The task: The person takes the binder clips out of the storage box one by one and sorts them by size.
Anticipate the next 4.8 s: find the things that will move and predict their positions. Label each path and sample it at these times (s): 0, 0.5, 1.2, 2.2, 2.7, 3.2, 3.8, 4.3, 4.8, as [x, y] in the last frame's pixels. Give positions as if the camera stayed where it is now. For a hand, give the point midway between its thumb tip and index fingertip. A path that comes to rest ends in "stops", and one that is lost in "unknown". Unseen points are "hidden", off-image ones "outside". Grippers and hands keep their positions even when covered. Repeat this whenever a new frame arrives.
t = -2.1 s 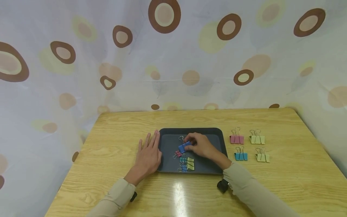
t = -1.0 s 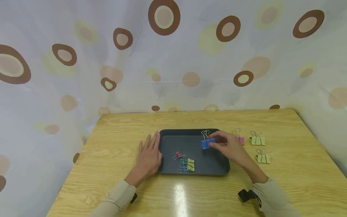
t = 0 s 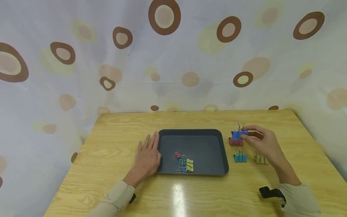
large blue binder clip: [240, 134] [262, 131] [279, 137] [276, 141] stops
right hand: [243, 132] [265, 129] [282, 135] [279, 138] [282, 136] [276, 135] [252, 142] [227, 145] [204, 152]

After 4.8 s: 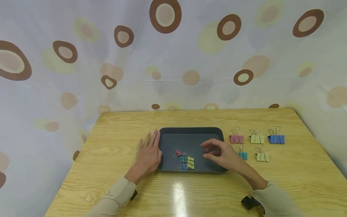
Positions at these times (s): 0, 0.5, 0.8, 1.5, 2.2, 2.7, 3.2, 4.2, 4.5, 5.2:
medium yellow binder clip: [191, 163] [191, 163] [190, 163] [194, 161] [198, 157] [209, 157] [226, 156] [264, 153] [274, 154] [282, 158]
right hand: [205, 150] [196, 157] [192, 161] [195, 160] [202, 155] [212, 154] [229, 153] [266, 150] [276, 150] [283, 154]

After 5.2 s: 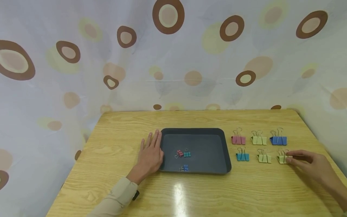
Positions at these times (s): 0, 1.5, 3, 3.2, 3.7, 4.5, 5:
small teal binder clip: [187, 154] [187, 154] [187, 154] [186, 154] [187, 155] [190, 156] [198, 158]
right hand: [285, 155] [259, 148] [192, 149] [191, 150] [190, 154] [195, 153] [203, 156]

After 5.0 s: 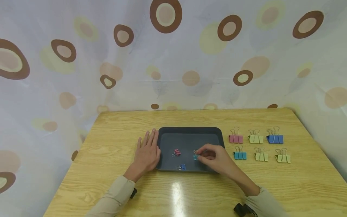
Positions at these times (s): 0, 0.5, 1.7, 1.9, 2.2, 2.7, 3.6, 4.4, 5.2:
small teal binder clip: [196, 157] [212, 159] [241, 171] [242, 171] [243, 171] stops
right hand: [200, 155] [216, 157] [244, 167] [245, 168] [246, 168] [247, 161] [217, 154] [191, 149] [181, 150]

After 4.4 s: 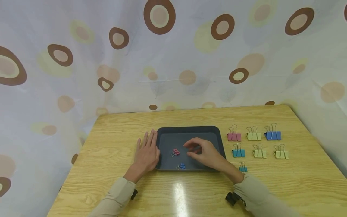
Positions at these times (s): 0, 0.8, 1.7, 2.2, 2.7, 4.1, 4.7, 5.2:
small pink binder clip: [176, 152] [176, 152] [183, 149] [195, 149] [203, 153] [250, 160] [260, 167] [264, 168]
right hand: [189, 149] [179, 150] [185, 150] [196, 149] [206, 152] [253, 158] [264, 164] [266, 166]

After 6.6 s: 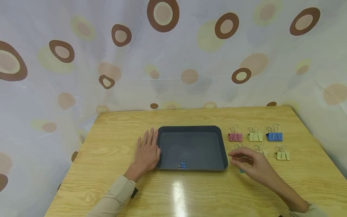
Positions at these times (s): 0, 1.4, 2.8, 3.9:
small blue binder clip: [183, 165] [183, 165] [182, 166] [191, 157]
right hand: [232, 156] [191, 156] [187, 163] [193, 156]

